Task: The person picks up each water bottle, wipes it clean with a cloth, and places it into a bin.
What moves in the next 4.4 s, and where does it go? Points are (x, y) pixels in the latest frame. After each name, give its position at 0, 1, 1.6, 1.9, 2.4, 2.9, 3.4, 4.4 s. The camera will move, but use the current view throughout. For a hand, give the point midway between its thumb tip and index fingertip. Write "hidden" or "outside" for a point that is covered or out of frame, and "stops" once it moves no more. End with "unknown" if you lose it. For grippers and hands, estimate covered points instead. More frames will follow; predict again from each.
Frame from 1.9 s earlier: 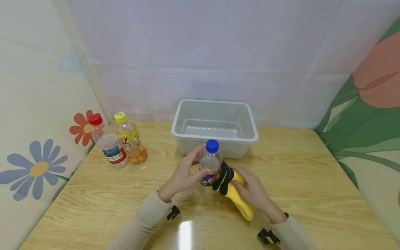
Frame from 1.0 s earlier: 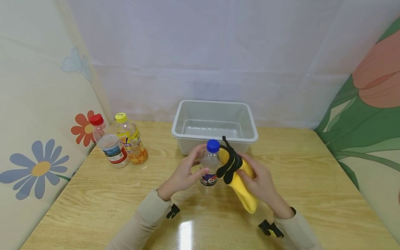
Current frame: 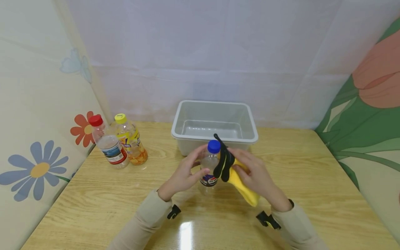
yellow cloth with black trim: (237, 178) (231, 187) (231, 192) (231, 193) (231, 194) (232, 194) (237, 193) (264, 194)
right hand: (234, 159) (232, 168) (229, 173) (229, 174) (229, 175) (229, 177) (233, 178) (262, 179)

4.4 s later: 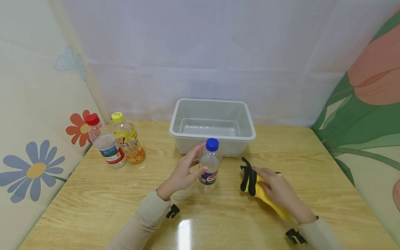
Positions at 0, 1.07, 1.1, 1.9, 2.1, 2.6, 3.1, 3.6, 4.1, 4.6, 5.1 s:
clear Pepsi bottle with blue cap: (209, 166) (210, 166) (210, 166) (209, 166) (209, 166) (209, 166) (209, 166) (211, 163) (213, 148) (215, 127) (213, 103)
left hand: (210, 157) (210, 157) (210, 157) (210, 157) (209, 157) (209, 157) (210, 157) (212, 152) (213, 136) (214, 112) (212, 86)
right hand: (260, 177) (258, 184) (258, 185) (259, 173) (260, 164) (262, 144) (257, 136) stops

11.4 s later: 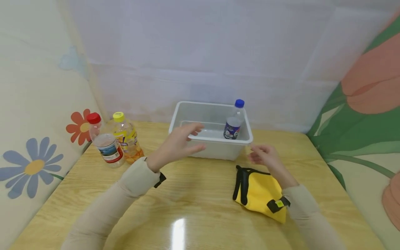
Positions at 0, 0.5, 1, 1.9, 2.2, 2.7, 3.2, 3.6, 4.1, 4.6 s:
yellow-labelled bottle with yellow cap: (128, 140) (128, 140) (128, 140) (128, 140) (130, 139) (134, 141) (141, 145) (150, 148) (167, 155) (187, 164)
left hand: (208, 137) (191, 142) (172, 146) (123, 129) (124, 126) (131, 129) (137, 133) (146, 137) (165, 144) (188, 153)
right hand: (255, 149) (257, 175) (256, 194) (256, 195) unknown

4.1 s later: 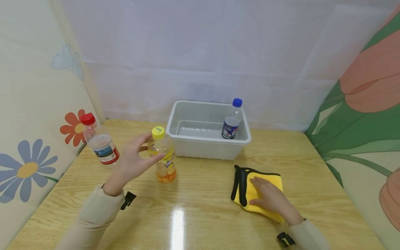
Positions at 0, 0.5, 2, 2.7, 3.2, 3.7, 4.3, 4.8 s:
yellow cloth with black trim: (257, 192) (257, 192) (258, 190) (255, 186) (249, 180) (241, 177) (231, 176) (226, 177)
yellow-labelled bottle with yellow cap: (164, 156) (184, 166) (205, 168) stops
left hand: (162, 145) (186, 154) (209, 157) stops
right hand: (254, 193) (255, 192) (257, 182) (255, 176) (251, 171) (245, 167) (234, 165) (228, 164)

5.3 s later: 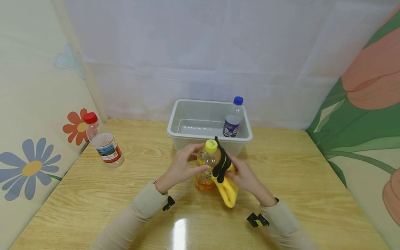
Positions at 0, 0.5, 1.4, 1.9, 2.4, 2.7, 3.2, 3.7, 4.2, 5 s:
yellow cloth with black trim: (225, 176) (223, 178) (221, 186) (228, 180) (232, 173) (233, 171) (230, 173) (228, 173) (227, 174) (223, 181)
right hand: (227, 163) (226, 165) (223, 170) (231, 167) (238, 162) (239, 159) (233, 159) (231, 158) (228, 159) (226, 165)

